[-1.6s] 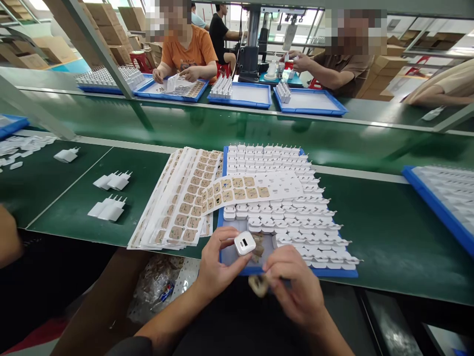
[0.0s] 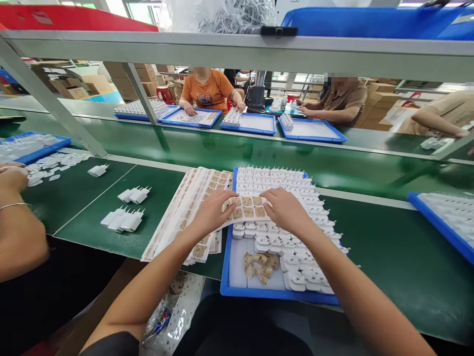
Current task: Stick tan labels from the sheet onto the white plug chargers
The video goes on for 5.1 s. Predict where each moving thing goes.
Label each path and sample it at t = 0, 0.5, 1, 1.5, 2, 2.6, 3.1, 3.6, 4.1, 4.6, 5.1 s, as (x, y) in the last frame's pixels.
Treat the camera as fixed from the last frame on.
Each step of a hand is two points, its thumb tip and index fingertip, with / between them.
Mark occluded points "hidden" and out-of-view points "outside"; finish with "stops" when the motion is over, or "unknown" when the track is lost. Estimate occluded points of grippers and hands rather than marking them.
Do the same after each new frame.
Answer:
white plug charger: (262, 242) (262, 242) (262, 242) (262, 242) (262, 242) (260, 247) (266, 271) (269, 265) (270, 265) (269, 263) (267, 260)
tan label: (258, 201) (257, 199) (257, 197) (256, 195) (277, 206) (292, 280) (274, 295) (274, 282) (273, 270) (271, 269) (268, 266)
left hand: (236, 204)/(239, 198) (250, 204)/(252, 194) (251, 201)/(249, 201) (257, 198)/(255, 193) (249, 196)/(251, 193) (254, 254)/(261, 252) (265, 288)/(265, 257) (264, 277)/(268, 252) (268, 276)/(267, 256) (266, 273)/(268, 256) (262, 270)/(265, 255)
right hand: (264, 204)/(258, 200) (260, 202)/(254, 195) (259, 200)/(253, 198) (259, 200)/(254, 199) (286, 209)/(281, 211) (304, 279)/(301, 280) (282, 285)/(283, 287) (283, 273)/(283, 274) (283, 264)/(283, 265) (281, 263)/(280, 264) (276, 259)/(276, 263)

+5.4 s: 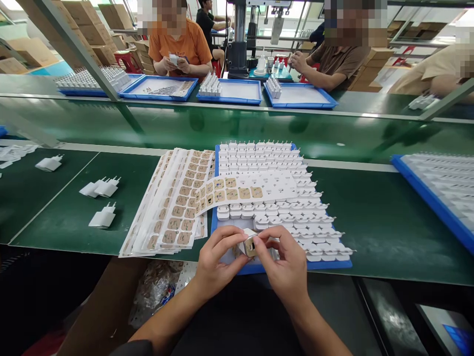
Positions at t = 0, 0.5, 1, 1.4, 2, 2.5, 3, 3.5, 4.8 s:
white plug charger: (248, 243) (248, 240) (247, 238) (248, 240) (246, 246) (143, 225) (91, 217) (69, 218) (69, 218)
tan label: (256, 193) (256, 193) (256, 193) (256, 193) (256, 193) (256, 193) (256, 193) (256, 193) (292, 221)
left hand: (247, 250)/(249, 237) (250, 249)/(240, 240) (249, 246)/(247, 246) (248, 248)/(248, 251) (249, 253)/(243, 238) (155, 229)/(144, 220) (112, 216)/(95, 219) (144, 191)/(138, 185) (265, 234)/(268, 221)
right hand: (257, 237)/(257, 241) (261, 238)/(250, 231) (254, 240)/(249, 237) (255, 244)/(251, 242) (257, 258)/(250, 263) (256, 240)/(249, 225) (266, 225)/(262, 218) (265, 194)/(257, 191) (303, 225)/(300, 225)

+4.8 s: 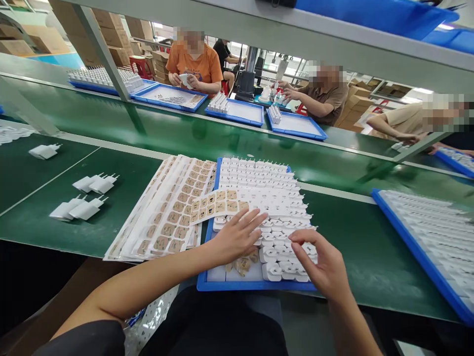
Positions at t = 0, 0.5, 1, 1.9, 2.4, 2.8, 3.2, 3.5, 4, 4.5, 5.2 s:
white plug charger: hidden (245, 247) (243, 256) (244, 259) (242, 259) (241, 253) (241, 254) (240, 255) (241, 257) (238, 253) (115, 211)
tan label: (285, 238) (248, 286) (242, 275) (248, 262) (245, 260) (242, 255) (244, 263) (243, 267) (242, 266) (237, 269) hidden
left hand: (257, 249)/(262, 236) (235, 244)/(232, 229) (241, 268)/(247, 239) (245, 268)/(246, 248) (245, 266)/(246, 250) (241, 261)/(238, 248) (242, 263)/(236, 264) (241, 263)/(240, 268) (241, 265)/(236, 264) (239, 262)/(232, 248) (117, 219)/(105, 215)
right hand: (295, 243)/(292, 242) (258, 280)/(256, 283) (252, 270)/(253, 273) (257, 257)/(257, 259) (253, 255)/(253, 258) (241, 263)/(244, 243) (248, 259)/(246, 252) (248, 259)/(248, 256) (249, 263)/(245, 254) (248, 280)/(243, 283) (260, 244)/(256, 234)

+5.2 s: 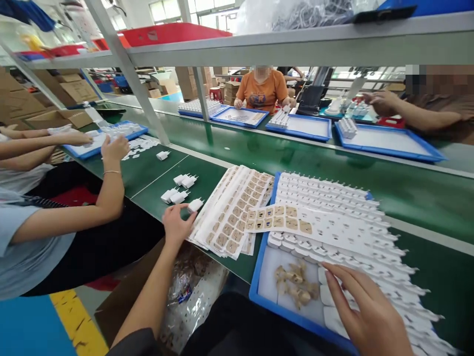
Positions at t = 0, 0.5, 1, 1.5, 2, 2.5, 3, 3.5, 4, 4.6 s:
white plug charger: hidden hidden hidden hidden hidden hidden (325, 276) (312, 294) (314, 298) (313, 299)
tan label: (305, 227) (305, 227) (318, 236) (334, 246) (356, 260) (383, 323) (366, 324) (321, 333) (336, 331) (330, 340)
partly used sheet of tan labels: (305, 221) (305, 221) (305, 221) (306, 225) (316, 228) (313, 225) stops
left hand: (193, 211)/(187, 206) (201, 200)/(196, 195) (293, 231)/(299, 220) (291, 232)/(296, 220) (299, 240)/(308, 228) (320, 279)/(345, 278) (320, 284)/(328, 274) (312, 312)/(315, 283) (310, 314)/(319, 284) (316, 322)/(320, 271)
right hand: (330, 282)/(323, 267) (338, 256)/(329, 249) (300, 229)/(295, 222) (300, 223)/(298, 226) (370, 256)/(364, 257) (397, 324)/(395, 321) (377, 325)/(377, 319) (330, 326)/(333, 330) (343, 320)/(346, 324) (340, 328)/(341, 328)

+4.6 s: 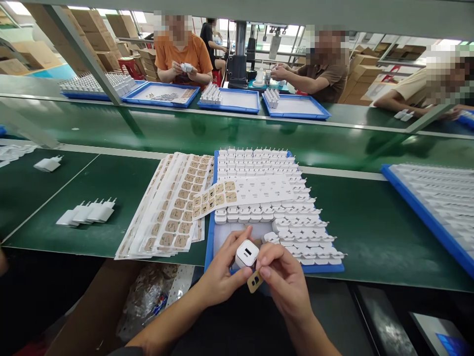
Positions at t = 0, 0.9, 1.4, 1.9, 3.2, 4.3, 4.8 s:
tan label: (256, 281) (253, 258) (252, 258) (255, 258) (250, 258) (248, 261) (249, 265)
left hand: (249, 271)/(252, 228) (253, 270)/(252, 243) (254, 272)/(254, 245) (254, 270)/(252, 244) (253, 270)/(254, 246) (252, 265)/(250, 251) (250, 267)/(250, 259)
right hand: (263, 267)/(264, 267) (262, 246)/(260, 248) (260, 248)/(260, 250) (263, 247)/(264, 248) (257, 248)/(258, 250) (251, 250)/(251, 248) (253, 253)/(253, 254)

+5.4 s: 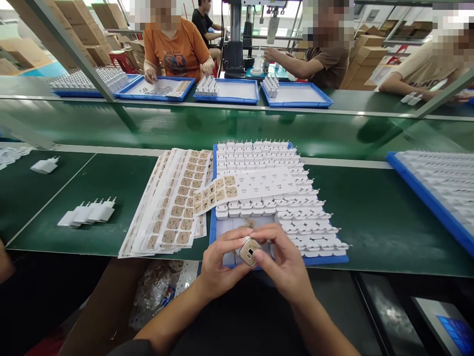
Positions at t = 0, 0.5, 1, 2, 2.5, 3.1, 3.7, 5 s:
white plug charger: (249, 251) (239, 242) (136, 220) (101, 210) stops
white plug charger: hidden (273, 234) (273, 234) (273, 234) (273, 234) (273, 234) (273, 232) (252, 244)
tan label: (250, 253) (244, 277) hidden hidden hidden hidden hidden hidden
tan label: (230, 181) (230, 181) (230, 181) hidden hidden (253, 187) (304, 234) (260, 251)
left hand: (253, 265)/(246, 244) (244, 252)/(238, 233) (147, 220)/(134, 212) (215, 192)/(218, 183) (224, 195)/(226, 182) (223, 193)/(225, 180) (267, 237)/(285, 231) (249, 254)/(253, 232)
right hand: (253, 251)/(251, 240) (256, 277)/(244, 283) (254, 228)/(253, 216) (231, 192)/(225, 186) (228, 191)/(224, 188) (260, 190)/(257, 192) (316, 231)/(313, 229) (271, 241)/(269, 241)

